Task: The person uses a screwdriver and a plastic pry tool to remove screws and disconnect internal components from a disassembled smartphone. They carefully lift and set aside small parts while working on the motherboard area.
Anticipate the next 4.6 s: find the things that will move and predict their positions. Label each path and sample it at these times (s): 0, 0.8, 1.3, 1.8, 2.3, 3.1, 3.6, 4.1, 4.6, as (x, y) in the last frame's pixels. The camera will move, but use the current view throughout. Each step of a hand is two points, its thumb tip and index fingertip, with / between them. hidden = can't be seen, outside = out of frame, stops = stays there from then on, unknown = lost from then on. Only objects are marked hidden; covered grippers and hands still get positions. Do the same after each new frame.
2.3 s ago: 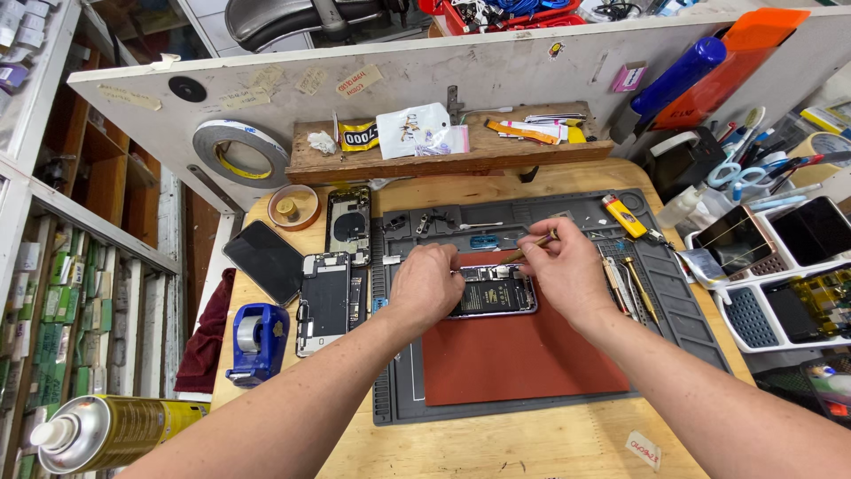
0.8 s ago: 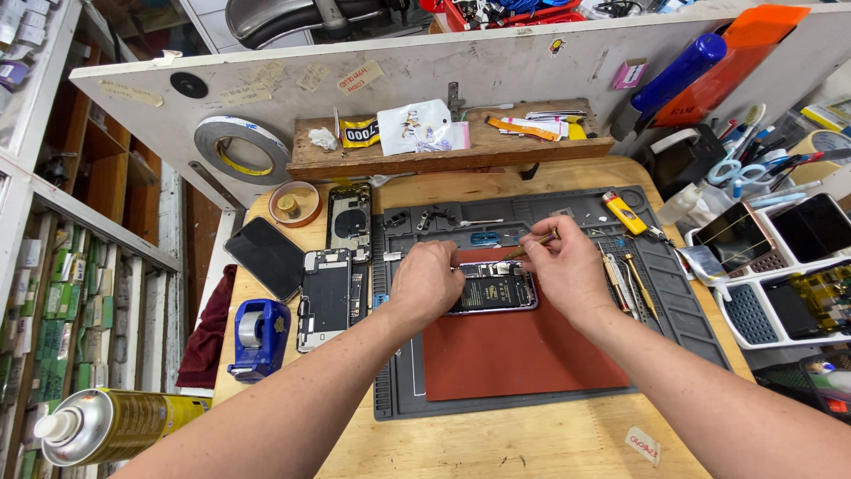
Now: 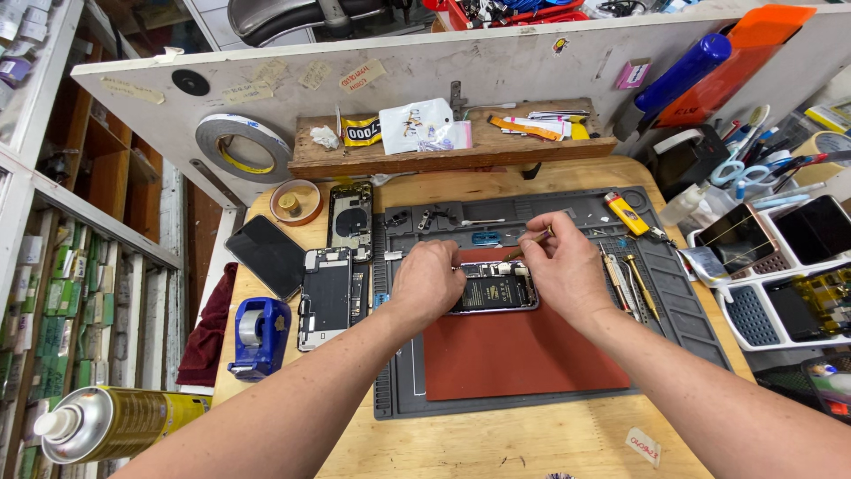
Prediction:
gold precision screwdriver with red cap: (529, 245) hidden hidden hidden (564, 304) (564, 305) (579, 272) (593, 241) (540, 242)
left hand: (455, 272)/(452, 267) (481, 314)/(460, 266) (478, 323)/(458, 273) stops
right hand: (523, 240)/(531, 231) (501, 275)/(507, 269) (497, 272)/(506, 268) (492, 279)/(503, 267) (504, 265)/(510, 273) (505, 270)/(508, 273) (511, 256)/(509, 256) (593, 257)/(599, 233) (543, 225)/(540, 214)

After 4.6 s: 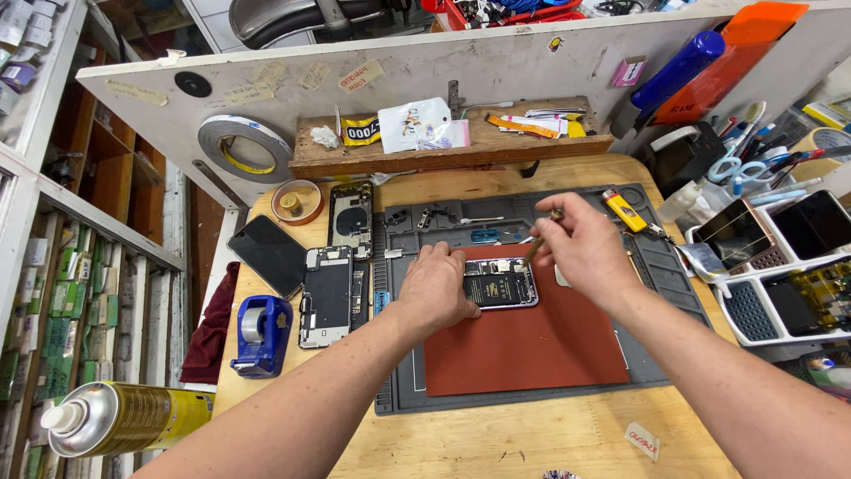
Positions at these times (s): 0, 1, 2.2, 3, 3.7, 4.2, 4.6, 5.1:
gold precision screwdriver with red cap: (539, 239) (519, 250) (509, 248) (524, 246) (550, 254) (571, 317) stops
thin metal tweezers: hidden hidden hidden hidden hidden hidden (637, 284) (601, 246)
left hand: (478, 319)/(458, 267) (477, 318)/(457, 267) (477, 317)/(457, 265) (486, 292)/(463, 241) (478, 208)/(479, 204) (476, 199)/(479, 195) (484, 310)/(470, 242) (485, 317)/(465, 270)
right hand: (541, 223)/(538, 212) (524, 238)/(519, 231) (510, 255)/(496, 243) (534, 236)/(529, 222) (566, 244)/(566, 243) (570, 309)/(578, 302) (628, 269)/(636, 266) (604, 254)/(612, 246)

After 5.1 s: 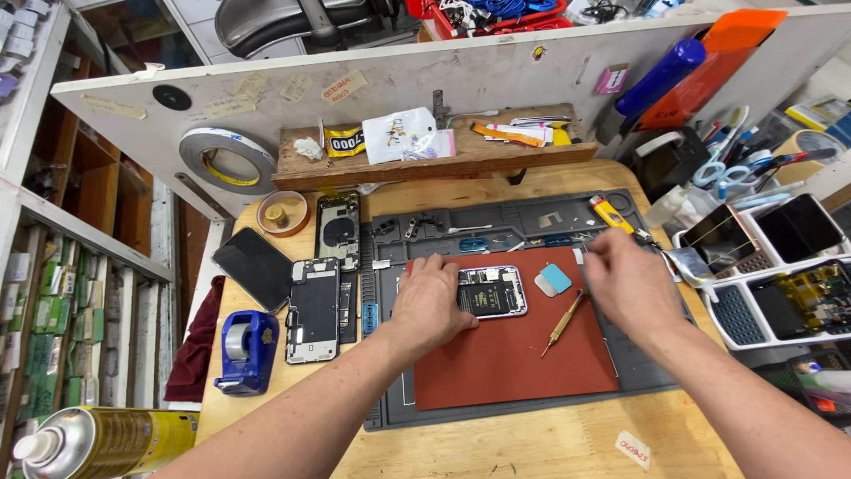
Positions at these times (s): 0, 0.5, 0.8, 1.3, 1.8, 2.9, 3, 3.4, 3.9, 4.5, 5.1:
thin metal tweezers: (586, 253) (497, 272) (497, 271) (500, 270) (502, 281) (496, 282) (496, 283) (496, 282) (499, 277) (504, 273) (509, 274)
left hand: (475, 326)/(454, 279) (476, 325)/(454, 277) (476, 326)/(454, 278) (475, 326)/(453, 278) (476, 324)/(453, 274) (476, 326)/(453, 277) (476, 326)/(453, 279) (476, 326)/(453, 278) (476, 325)/(454, 277) (466, 282)/(458, 277) (471, 276)/(463, 279)
right hand: (591, 260)/(599, 251) (501, 274)/(502, 265) (499, 276)/(499, 267) (505, 274)/(504, 263) (508, 289)/(509, 280) (505, 290)/(504, 281) (503, 291)/(504, 281) (504, 292)/(503, 281) (506, 284)/(506, 279) stops

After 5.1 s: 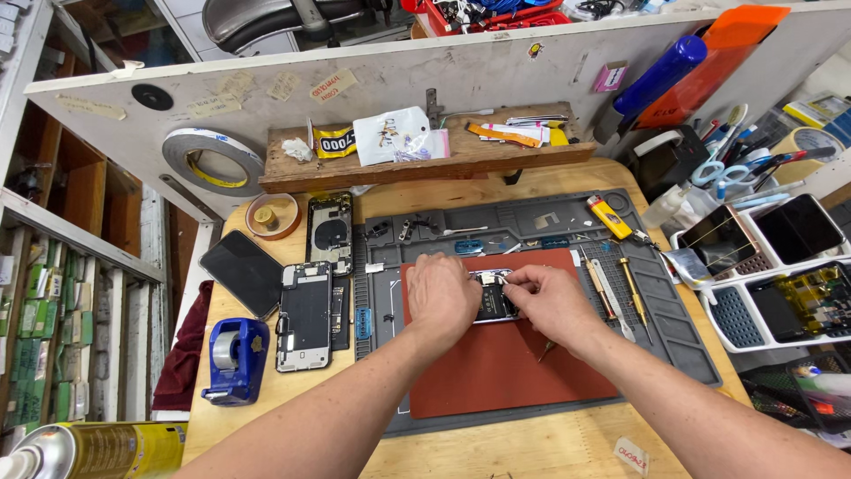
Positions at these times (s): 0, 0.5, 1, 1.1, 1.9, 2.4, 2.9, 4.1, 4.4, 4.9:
opened smartphone with exposed battery: (488, 297) (488, 301) (488, 301) (488, 301) (472, 307) (462, 309) stops
thin metal tweezers: (507, 281) (631, 288) (657, 291) (646, 284) hidden hidden hidden hidden hidden hidden
left hand: (468, 283)/(459, 286) (467, 226)/(465, 226) (476, 239)/(475, 232) (471, 275)/(469, 254) (460, 336)/(442, 289) stops
right hand: (507, 290)/(504, 286) (627, 294)/(633, 287) (655, 303)/(664, 292) (644, 296)/(653, 283) (527, 288)/(531, 279) (489, 279)/(492, 272) (490, 280)/(487, 268) (481, 279)/(490, 275) (477, 280)/(488, 276) (484, 282)/(491, 277)

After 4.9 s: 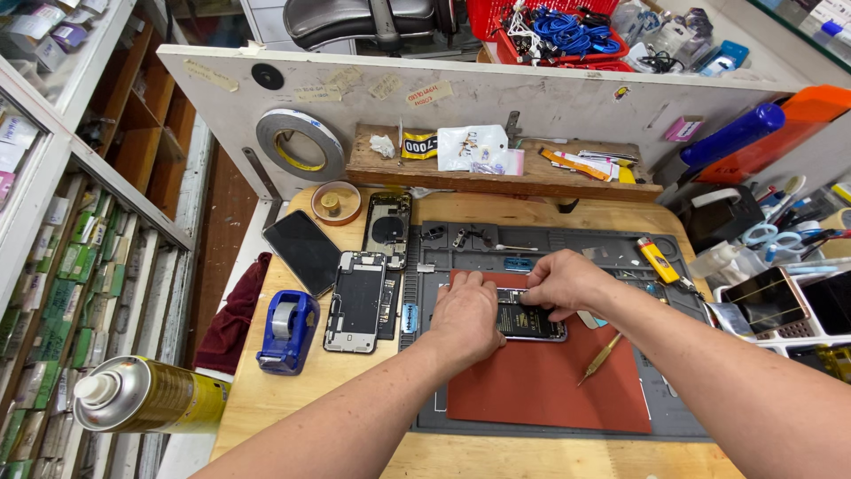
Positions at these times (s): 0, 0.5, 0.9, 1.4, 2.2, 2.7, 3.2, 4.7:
thin metal tweezers: hidden hidden hidden hidden (663, 339) (567, 307) (537, 302) (532, 303)
right hand: (526, 299)/(534, 295) (525, 299)/(532, 293) (519, 298)/(532, 294) (530, 296)/(529, 290) (663, 349)/(670, 335) (565, 313)/(564, 310) (538, 314)/(541, 311) (531, 313)/(538, 314)

